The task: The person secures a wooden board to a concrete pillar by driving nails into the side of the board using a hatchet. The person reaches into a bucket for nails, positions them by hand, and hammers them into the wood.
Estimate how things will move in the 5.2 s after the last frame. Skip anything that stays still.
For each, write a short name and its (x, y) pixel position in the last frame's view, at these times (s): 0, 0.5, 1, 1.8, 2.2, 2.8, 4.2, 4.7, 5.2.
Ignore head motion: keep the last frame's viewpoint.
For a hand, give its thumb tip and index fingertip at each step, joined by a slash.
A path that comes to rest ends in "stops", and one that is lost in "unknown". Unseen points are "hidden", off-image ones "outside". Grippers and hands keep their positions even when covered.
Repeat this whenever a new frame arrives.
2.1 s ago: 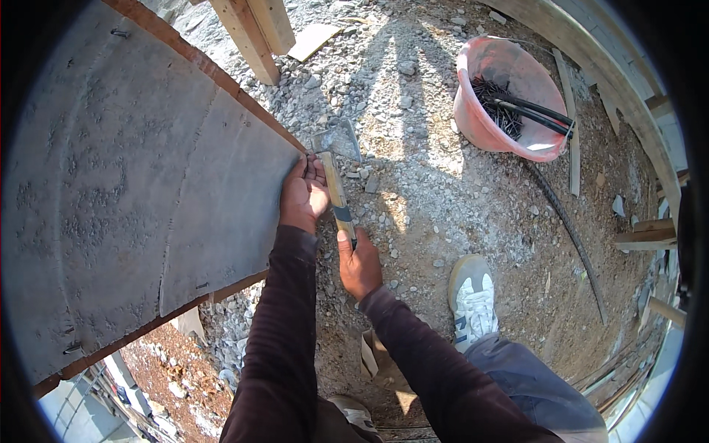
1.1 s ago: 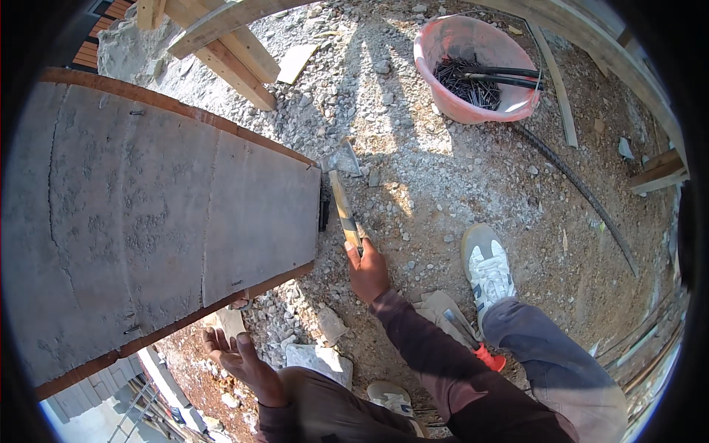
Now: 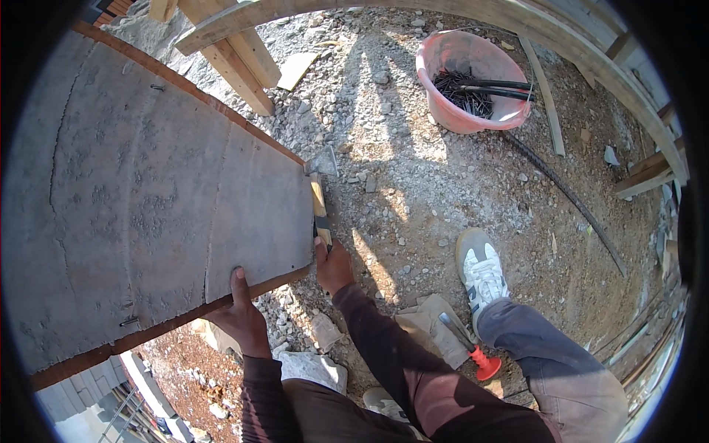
hatchet with wooden handle: (319, 195) (371, 175) (322, 198) (354, 185) (324, 197) (388, 188) (505, 236) hidden hidden
left hand: (236, 266)/(193, 274) (242, 266)/(194, 277) (255, 267)/(203, 270) (252, 268)/(219, 266) (255, 272)/(235, 258) (262, 257)/(201, 277) (341, 344)/(320, 333) (338, 336)/(319, 323) (420, 287)/(409, 240)
right hand: (322, 237)/(329, 241) (344, 227)/(344, 230) (326, 232)/(329, 246) (329, 225)/(324, 239) (322, 229)/(321, 249) (431, 209)/(451, 205) (452, 108)/(452, 111) (465, 73)/(460, 67) (431, 208)/(426, 181)

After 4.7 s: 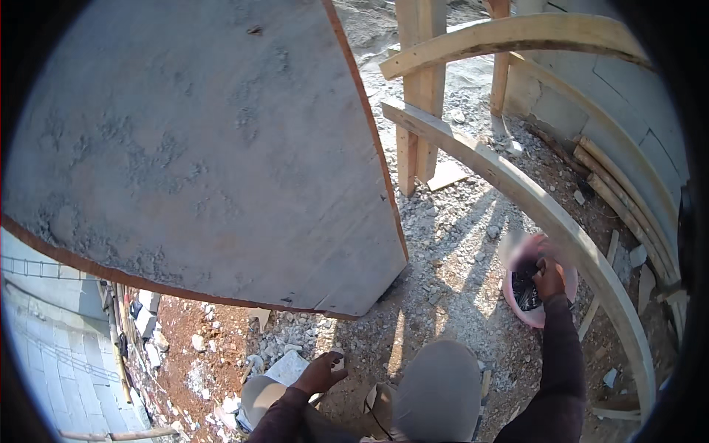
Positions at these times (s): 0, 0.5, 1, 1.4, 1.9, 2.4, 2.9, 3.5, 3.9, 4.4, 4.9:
hatchet with wooden handle: hidden hidden hidden hidden (543, 358) (306, 365) (253, 311) hidden hidden (269, 365) (234, 329)
steel nail: hidden (423, 359) (371, 340) (316, 315) (186, 266) (163, 258) (166, 264) (158, 268) stops
left hand: (348, 370)/(341, 354) (424, 375)/(432, 358) (398, 381)/(404, 379) (297, 315)/(319, 308) (172, 276)/(186, 258) (154, 263)/(164, 258) (151, 269)/(167, 263) (58, 171)/(75, 146) (57, 175)/(69, 155) (61, 168)/(73, 154) (56, 176)/(70, 154)
right hand: (540, 271)/(541, 264) (446, 356)/(451, 346) (491, 363)/(507, 338) (479, 379)/(497, 364) (507, 374)/(513, 348) (326, 393)/(335, 332) (305, 366)/(326, 331) outside outside (285, 385)/(327, 359) (289, 376)/(323, 346)

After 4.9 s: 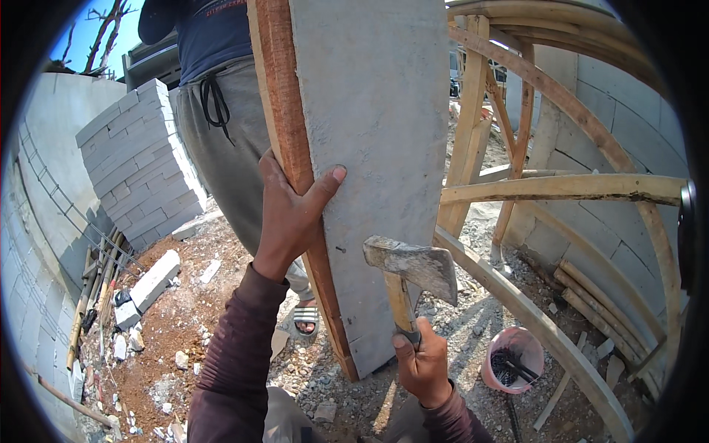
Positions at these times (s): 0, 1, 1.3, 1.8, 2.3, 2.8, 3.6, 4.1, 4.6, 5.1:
hatchet with wooden handle: (398, 286) (558, 269) (410, 291) (392, 350) (499, 317) (509, 315) (538, 326) (507, 328) (505, 294) (489, 286)
steel nail: hidden hidden hidden hidden hidden hidden hidden (446, 378) (456, 333) (441, 210)
left hand: (342, 168)/(298, 151) (342, 167)/(294, 146) (342, 169)/(291, 147) (325, 167)/(281, 147) (492, 335)/(492, 334) (493, 371)/(488, 368) (490, 354)/(485, 352) (443, 373)/(438, 377) (453, 327)/(470, 327) (437, 209)/(442, 205)
right hand: (392, 334)/(406, 326) (506, 329)/(489, 322) (405, 326)/(418, 323) (381, 377)/(379, 364) (494, 357)/(477, 359) (512, 360)/(498, 356) (501, 352)/(498, 358) (463, 365)/(457, 372) (465, 321)/(465, 324) (466, 319)/(469, 317)

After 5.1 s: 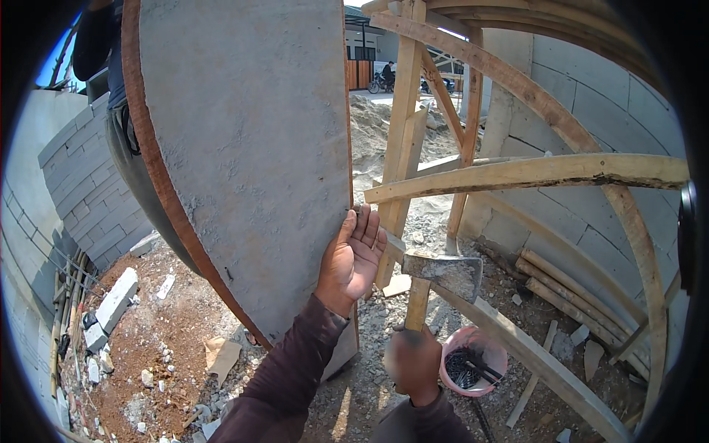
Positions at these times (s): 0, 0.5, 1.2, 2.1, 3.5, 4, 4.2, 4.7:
hatchet with wooden handle: (420, 293) (377, 234) (436, 253) (509, 294) (389, 238) (378, 235) (480, 187) (470, 280)
left hand: (350, 212)/(356, 208) (346, 206)/(357, 202) (353, 159)/(366, 150) (365, 144)/(337, 127) (367, 148)/(338, 123) (370, 130)/(342, 111) stops
right hand: (393, 332)/(400, 328) (381, 276)/(394, 272) (413, 293)/(411, 293) (447, 304)/(435, 287) (384, 273)/(393, 277) (394, 272)/(409, 274) (449, 261)/(452, 264) (420, 286)/(414, 280)

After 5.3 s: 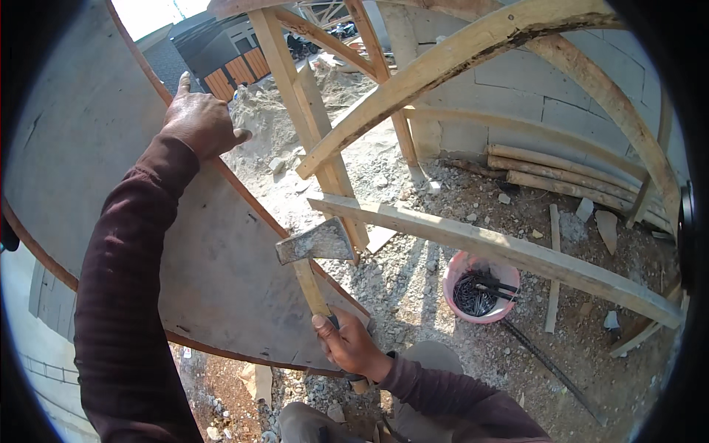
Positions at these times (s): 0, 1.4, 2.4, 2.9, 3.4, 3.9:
hatchet with wooden handle: (308, 275) (463, 226) (410, 322) (332, 341) (291, 351) (307, 357)
left hand: (248, 132)/(210, 126) (449, 284)/(447, 282) (410, 292)/(429, 297) (322, 331)/(335, 335) (274, 347)/(290, 352) (311, 356)/(322, 362)
right hand: (315, 316)/(312, 317) (432, 273)/(425, 274) (423, 348)/(430, 336) (464, 301)/(467, 300) (468, 303)/(467, 306) (466, 301)/(465, 300)

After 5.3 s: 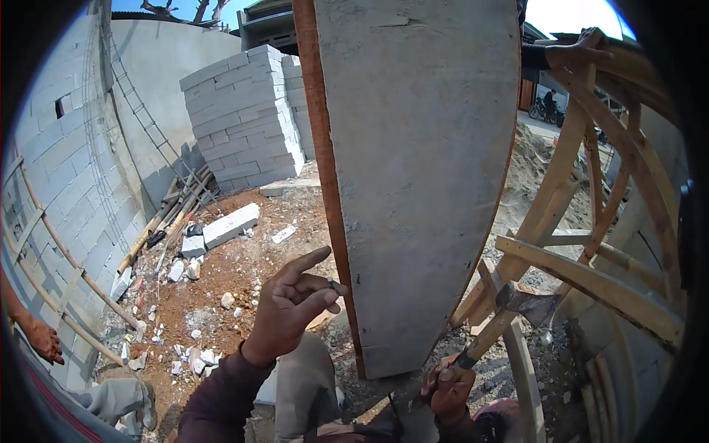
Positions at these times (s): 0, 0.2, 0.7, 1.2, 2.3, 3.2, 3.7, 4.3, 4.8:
hatchet with wooden handle: (498, 324) (490, 298) (478, 244) (399, 184) (541, 233) (464, 232) (442, 216) (450, 231) (553, 281)
steel nail: (335, 287) (325, 146) (347, 129) (337, 126) hidden (352, 152) stops
left hand: (336, 292)/(341, 278) (328, 166)/(335, 152) (340, 140)/(342, 126) (336, 140)/(339, 124) (334, 150)/(329, 137) (337, 153)/(346, 143) (348, 159)/(350, 145) (356, 52)/(343, 57) (360, 56)/(344, 59)
right hand: (445, 366)/(442, 365) (440, 355)/(432, 353) (438, 316)/(440, 300) (420, 263)/(439, 228) (529, 262)/(521, 269) (448, 292)/(454, 273) (423, 272)/(440, 247) (437, 285)/(445, 272) (458, 297)/(470, 275)

